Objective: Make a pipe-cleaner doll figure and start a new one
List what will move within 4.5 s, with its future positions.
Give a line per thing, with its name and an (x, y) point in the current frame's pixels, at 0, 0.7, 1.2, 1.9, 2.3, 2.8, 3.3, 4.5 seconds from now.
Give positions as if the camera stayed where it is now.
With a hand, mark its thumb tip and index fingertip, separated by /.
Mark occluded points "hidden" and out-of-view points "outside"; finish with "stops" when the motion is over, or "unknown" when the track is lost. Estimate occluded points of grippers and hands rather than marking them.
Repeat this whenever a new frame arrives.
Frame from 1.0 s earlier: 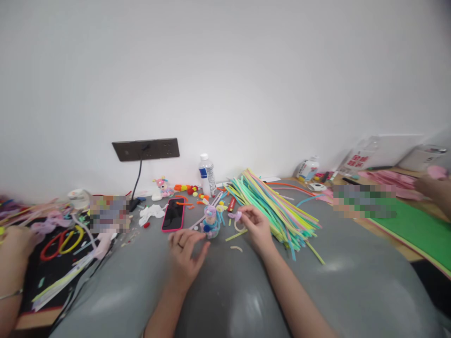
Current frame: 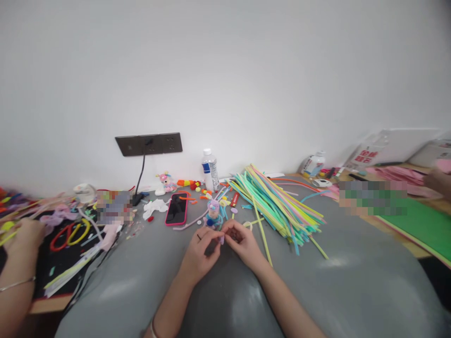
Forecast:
left hand: (216, 242)/(223, 236) (201, 233)/(206, 227) (210, 235)/(214, 234) (210, 235)/(214, 237) (213, 237)/(219, 240) (215, 238)/(220, 242) (218, 238)/(221, 240) (217, 239)/(220, 236)
right hand: (222, 234)/(223, 235) (224, 234)/(219, 241) (219, 235)/(221, 238) (224, 229)/(219, 224) (225, 229)/(224, 235) (226, 229)/(227, 236) (242, 210)/(239, 210) (228, 236)/(222, 234)

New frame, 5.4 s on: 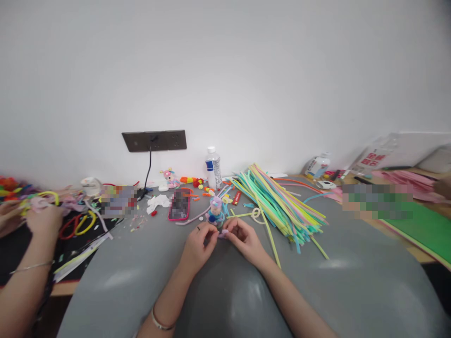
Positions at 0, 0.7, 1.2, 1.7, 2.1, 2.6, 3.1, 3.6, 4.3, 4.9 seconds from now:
short lilac pipe cleaner: (222, 234) (220, 233) (221, 234) (220, 231) (212, 231) (221, 231) (214, 232) (214, 230) (210, 213) (209, 211)
left hand: (215, 233)/(217, 238) (212, 230)/(214, 236) (214, 230)/(213, 238) (213, 228)/(210, 238) (206, 222)/(204, 233) (213, 230)/(209, 240) (205, 224)/(202, 236) (205, 223)/(200, 235) (196, 201)/(195, 210) (207, 205)/(204, 207)
right hand: (226, 232)/(228, 235) (225, 229)/(223, 227) (221, 234)/(223, 234) (228, 225)/(228, 225) (220, 237)/(219, 237) (229, 225)/(230, 227) (225, 231)/(223, 232) (227, 230)/(228, 232) (216, 214)/(217, 220) (215, 213)/(215, 217)

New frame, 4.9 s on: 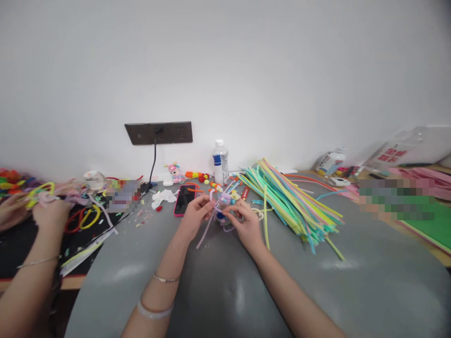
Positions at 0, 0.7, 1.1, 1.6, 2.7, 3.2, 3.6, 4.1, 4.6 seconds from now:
short lilac pipe cleaner: (218, 207) (218, 206) (219, 203) (218, 198) hidden hidden hidden hidden hidden
left hand: (217, 201)/(213, 203) (218, 198)/(213, 203) (219, 197)/(215, 201) (218, 198)/(216, 195) (219, 203)/(220, 201) (218, 203)/(219, 201) (222, 204)/(223, 200) (222, 199)/(218, 197) (218, 195)/(214, 192)
right hand: (224, 210)/(224, 214) (225, 206)/(227, 189) (223, 206)/(223, 195) (226, 205)/(227, 197) (225, 206)/(225, 198) (225, 205)/(225, 198) (226, 205)/(226, 199) (228, 199)/(229, 194) (230, 195)/(229, 192)

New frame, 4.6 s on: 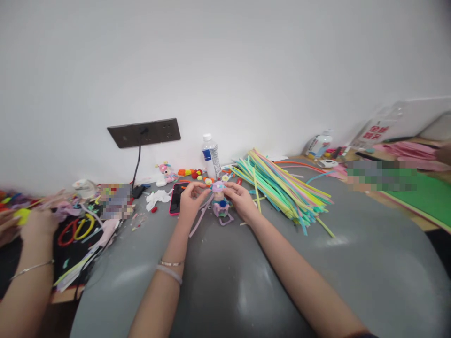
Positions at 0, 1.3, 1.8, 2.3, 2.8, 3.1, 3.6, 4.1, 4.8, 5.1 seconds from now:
left hand: (210, 190)/(206, 188) (214, 189)/(212, 185) (216, 188)/(214, 182) (217, 189)/(214, 183) (214, 190)/(211, 185) (217, 193)/(214, 185) (219, 195)/(216, 184) (219, 194)/(215, 185) (216, 190)/(212, 185) (215, 191)/(211, 186)

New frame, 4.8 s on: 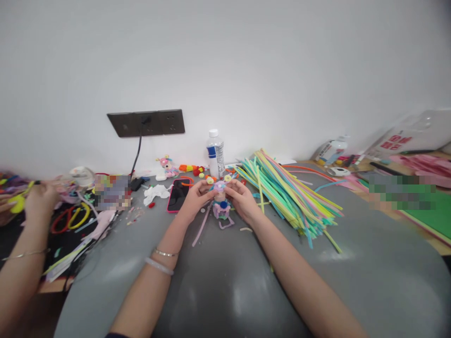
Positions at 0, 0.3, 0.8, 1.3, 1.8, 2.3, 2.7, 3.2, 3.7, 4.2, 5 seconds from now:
left hand: (218, 191)/(215, 184) (217, 191)/(213, 185) (216, 191)/(214, 182) (215, 189)/(212, 183) (215, 192)/(204, 183) (216, 193)/(206, 180) (216, 197)/(212, 183) (220, 198)/(213, 185) (217, 194)/(215, 186) (218, 198)/(216, 189) (214, 195)/(213, 186)
right hand: (225, 188)/(228, 185) (224, 189)/(227, 185) (224, 189)/(226, 185) (224, 189)/(225, 185) (221, 193)/(223, 185) (221, 194)/(222, 185) (220, 194)/(221, 186) (221, 192)/(221, 189) (220, 194)/(224, 194) (220, 193)/(224, 194) (224, 190)/(224, 188)

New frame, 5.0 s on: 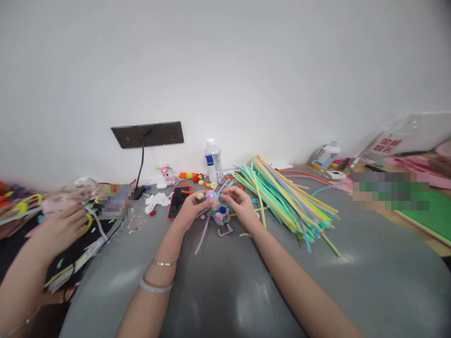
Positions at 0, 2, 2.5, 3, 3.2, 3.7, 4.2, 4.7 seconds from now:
pink hot glue gun: hidden (119, 221) (86, 223) (248, 203) (265, 203) (258, 208) (254, 212) (254, 212)
left hand: (213, 201)/(212, 193) (31, 189)/(54, 211) (185, 198)/(194, 191) (209, 191)/(212, 188) (216, 202)/(214, 192) stops
right hand: (222, 196)/(223, 195) (79, 248)/(100, 224) (89, 247)/(99, 218) (238, 210)/(230, 225) (260, 204)/(240, 209) (257, 218)/(245, 221) (252, 218)/(242, 223) (251, 219)/(243, 226)

